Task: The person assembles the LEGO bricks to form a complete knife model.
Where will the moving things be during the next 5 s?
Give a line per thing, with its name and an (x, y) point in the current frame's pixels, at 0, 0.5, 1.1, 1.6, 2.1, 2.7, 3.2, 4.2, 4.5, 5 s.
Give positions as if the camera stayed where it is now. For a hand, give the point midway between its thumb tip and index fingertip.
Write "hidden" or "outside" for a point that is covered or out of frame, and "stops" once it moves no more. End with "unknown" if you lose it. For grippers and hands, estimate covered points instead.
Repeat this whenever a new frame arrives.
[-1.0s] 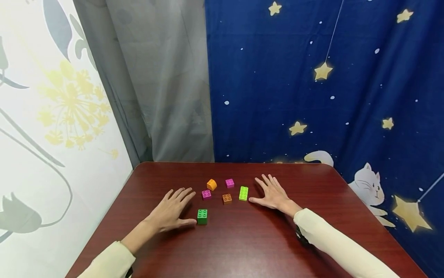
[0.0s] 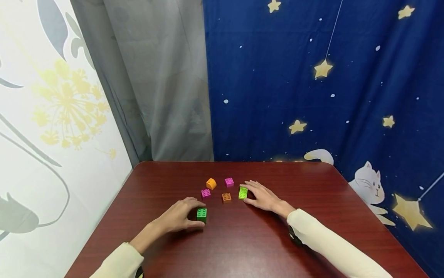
long lime green LEGO brick: (243, 193) (244, 193) (245, 194) (244, 196) (239, 195) (223, 199) (212, 206) (205, 207) stops
right hand: (239, 194) (238, 195) (238, 195) (238, 197) (233, 196) (216, 202) (204, 209) (197, 210) stops

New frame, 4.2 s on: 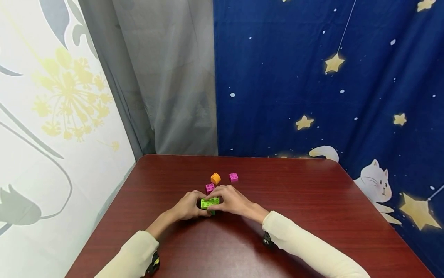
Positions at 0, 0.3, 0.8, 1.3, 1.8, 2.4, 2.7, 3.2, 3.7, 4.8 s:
brown LEGO brick: hidden hidden hidden hidden (231, 192) (231, 193) (230, 192) (228, 191) (222, 192) (210, 200)
right hand: (202, 206) (202, 205) (203, 206) (205, 205) (225, 195) (225, 193) (224, 194) (220, 193) (215, 194) (203, 201)

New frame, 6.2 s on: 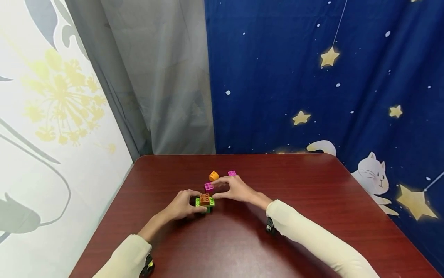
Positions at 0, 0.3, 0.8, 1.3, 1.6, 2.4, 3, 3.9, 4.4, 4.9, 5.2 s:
pink square LEGO brick: (209, 187) (209, 187) (210, 187) (220, 193) (225, 192) (216, 188) (209, 190) stops
left hand: (202, 205) (202, 205) (202, 204) (202, 204) (204, 203) (206, 201) (208, 202) (208, 202) (208, 202) (208, 199) (207, 194)
right hand: (208, 192) (207, 189) (206, 191) (216, 195) (221, 194) (211, 191) (204, 194) (205, 195) (205, 196) (214, 185) (226, 178)

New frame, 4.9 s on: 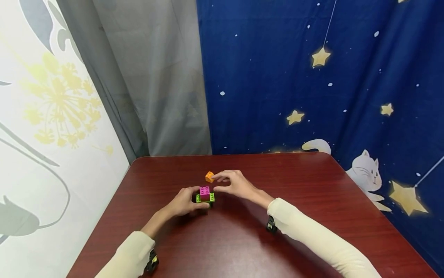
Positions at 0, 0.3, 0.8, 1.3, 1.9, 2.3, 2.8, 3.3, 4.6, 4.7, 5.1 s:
pink square LEGO brick: (228, 174) (228, 174) (228, 175) (228, 175) (228, 180) (228, 184) (225, 184) (217, 182) (204, 188) stops
right hand: (209, 185) (221, 178) (225, 174) (222, 175) (221, 181) (221, 185) (218, 186) (210, 184) (196, 190) stops

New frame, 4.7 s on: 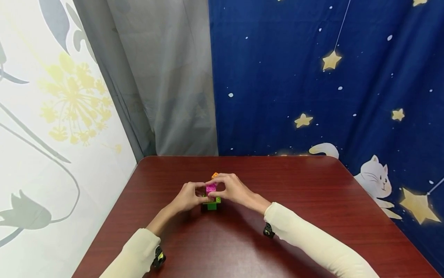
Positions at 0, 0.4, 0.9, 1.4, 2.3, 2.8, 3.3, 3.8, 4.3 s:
curved orange LEGO brick: (215, 175) (215, 175) (215, 175) (215, 175) (215, 175) (216, 177) (216, 178) (222, 183) (229, 186)
right hand: (203, 190) (203, 191) (202, 191) (203, 190) (215, 182) (215, 179) (209, 180) (215, 185) (221, 188)

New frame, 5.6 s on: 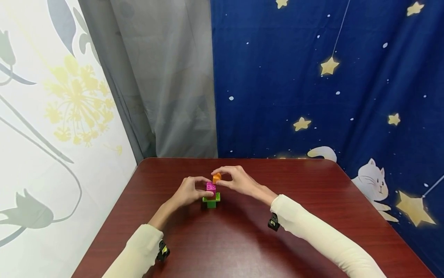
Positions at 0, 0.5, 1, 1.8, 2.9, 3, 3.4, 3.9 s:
dark green LEGO brick: (212, 205) (211, 204) (212, 204) (212, 205) (217, 207) (220, 207) (229, 206) (234, 207)
long lime green LEGO brick: (212, 198) (211, 199) (212, 199) (212, 199) (219, 202) (221, 203) (231, 200) (235, 200)
pink square LEGO brick: (211, 192) (211, 193) hidden hidden (217, 198) (219, 198) (229, 194) (233, 191)
pink square LEGO brick: (211, 187) (211, 189) (211, 190) hidden (216, 194) (219, 194) (229, 188) (232, 186)
curved orange LEGO brick: (216, 178) (212, 182) (212, 184) (211, 185) (217, 187) (219, 187) (228, 180) (232, 179)
left hand: (208, 190) (208, 190) (208, 190) (209, 190) (213, 195) (215, 194) (224, 191) (227, 192)
right hand: (210, 180) (205, 183) (205, 185) (205, 186) (210, 189) (213, 189) (224, 181) (229, 186)

